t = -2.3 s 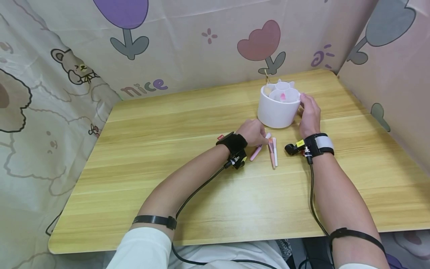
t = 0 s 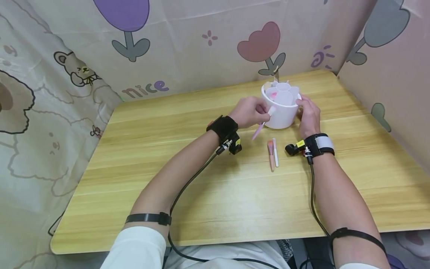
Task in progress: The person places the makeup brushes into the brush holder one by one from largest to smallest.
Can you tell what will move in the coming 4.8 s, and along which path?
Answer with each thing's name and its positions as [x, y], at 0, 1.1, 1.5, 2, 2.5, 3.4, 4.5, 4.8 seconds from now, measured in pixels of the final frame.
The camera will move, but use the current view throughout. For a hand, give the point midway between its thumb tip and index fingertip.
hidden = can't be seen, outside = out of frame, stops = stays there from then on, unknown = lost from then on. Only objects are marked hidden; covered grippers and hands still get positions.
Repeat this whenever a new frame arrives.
pink makeup brush with pink-white bristles: [263, 124] [285, 86] [290, 85] [295, 90] [295, 93] [287, 102] stops
left hand: [272, 116] [286, 79] [290, 79] [292, 94] [291, 94] [286, 96] [281, 98] [280, 101]

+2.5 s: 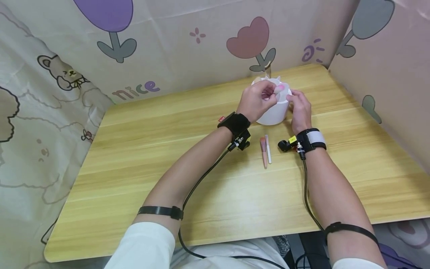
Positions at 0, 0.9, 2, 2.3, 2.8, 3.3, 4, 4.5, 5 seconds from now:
pink makeup brush with pink-white bristles: [279, 90] [271, 99] stops
left hand: [280, 91] [275, 93] [269, 95] [269, 98] [267, 111] [266, 131] [268, 146] [267, 148] [264, 146]

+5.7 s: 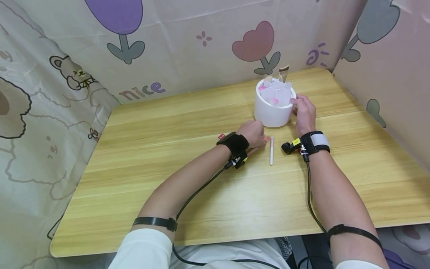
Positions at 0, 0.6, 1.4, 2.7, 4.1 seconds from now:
peach makeup brush with orange bristles: [257, 147] [259, 138] [261, 125] [268, 96] [274, 90]
left hand: [266, 143] [265, 137] [268, 125] [275, 96] [283, 89]

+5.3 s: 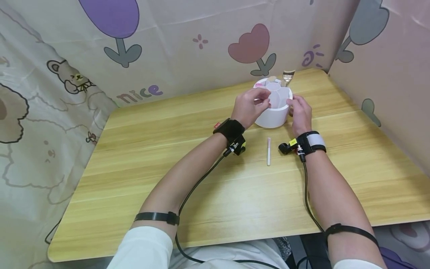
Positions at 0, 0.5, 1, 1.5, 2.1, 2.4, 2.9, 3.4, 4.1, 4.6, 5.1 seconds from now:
thin white makeup brush: [269, 152] [269, 152] [269, 152] [269, 152] [269, 152] [269, 153] [260, 149] [261, 147] [266, 126] [271, 109] [273, 102]
left hand: [273, 96] [271, 98] [272, 106] [275, 125] [275, 141] [276, 146] [273, 143] [271, 142] [275, 125] [279, 108] [279, 101]

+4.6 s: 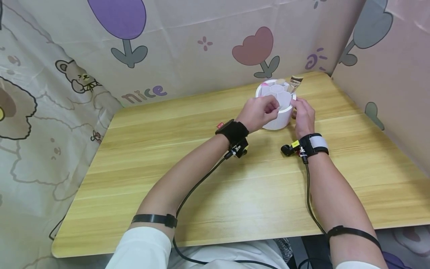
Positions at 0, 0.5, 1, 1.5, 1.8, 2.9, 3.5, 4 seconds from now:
thin white makeup brush: [275, 111] [277, 103] [278, 98] [283, 92] [286, 89] [292, 95] hidden hidden
left hand: [282, 110] [282, 102] [283, 97] [287, 92] [290, 88] [294, 94] [281, 94] [243, 92]

